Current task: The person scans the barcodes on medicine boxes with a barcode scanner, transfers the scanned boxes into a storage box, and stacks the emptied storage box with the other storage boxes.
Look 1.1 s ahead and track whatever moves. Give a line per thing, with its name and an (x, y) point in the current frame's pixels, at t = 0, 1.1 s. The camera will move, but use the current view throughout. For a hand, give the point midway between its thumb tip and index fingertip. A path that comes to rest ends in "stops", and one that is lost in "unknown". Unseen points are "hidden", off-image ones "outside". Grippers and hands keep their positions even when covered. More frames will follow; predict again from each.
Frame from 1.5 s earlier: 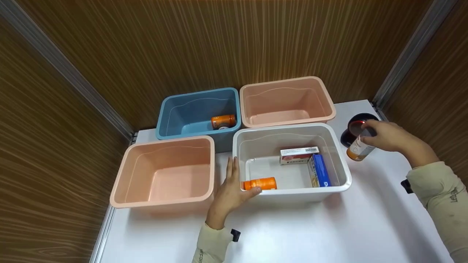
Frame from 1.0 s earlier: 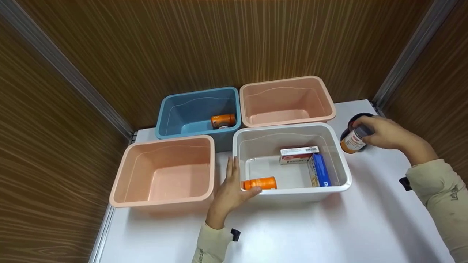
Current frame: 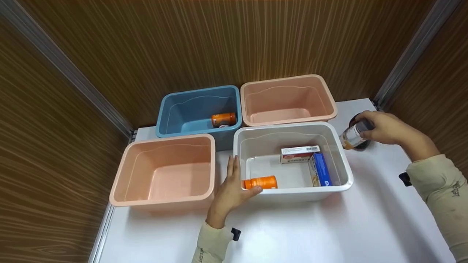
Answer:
amber bottle with white label and gray cap: (355, 135) (315, 115)
right hand: (362, 127) (315, 101)

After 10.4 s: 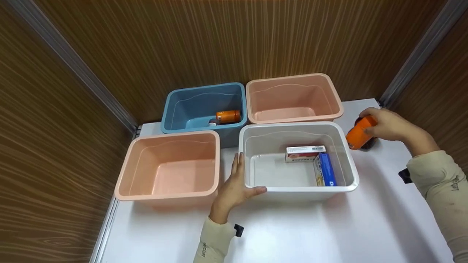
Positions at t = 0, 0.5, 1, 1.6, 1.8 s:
orange bottle with orange cap: (361, 133) (358, 129) (366, 133) (352, 111) (337, 107)
right hand: (366, 123) (366, 124) (371, 124) (355, 100) (338, 95)

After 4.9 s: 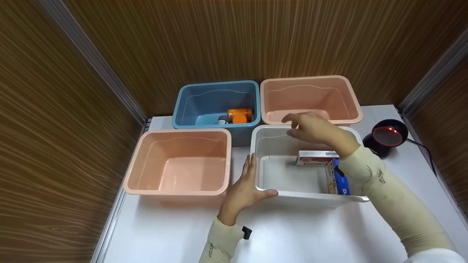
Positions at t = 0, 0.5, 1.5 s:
red and white medicine box: (317, 157) (313, 158) (286, 159)
right hand: (289, 127) (302, 158) (296, 160)

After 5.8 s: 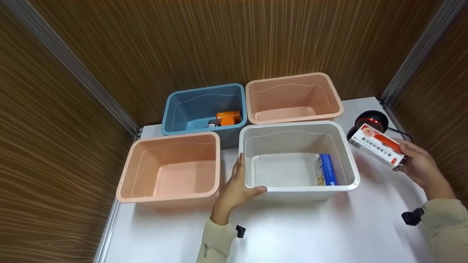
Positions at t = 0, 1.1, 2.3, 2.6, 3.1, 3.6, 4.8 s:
red and white medicine box: (377, 146) (376, 150) (382, 147) (386, 151) (383, 136) (358, 99) (316, 89)
right hand: (397, 141) (394, 146) (400, 145) (404, 141) (404, 125) (381, 106) (322, 95)

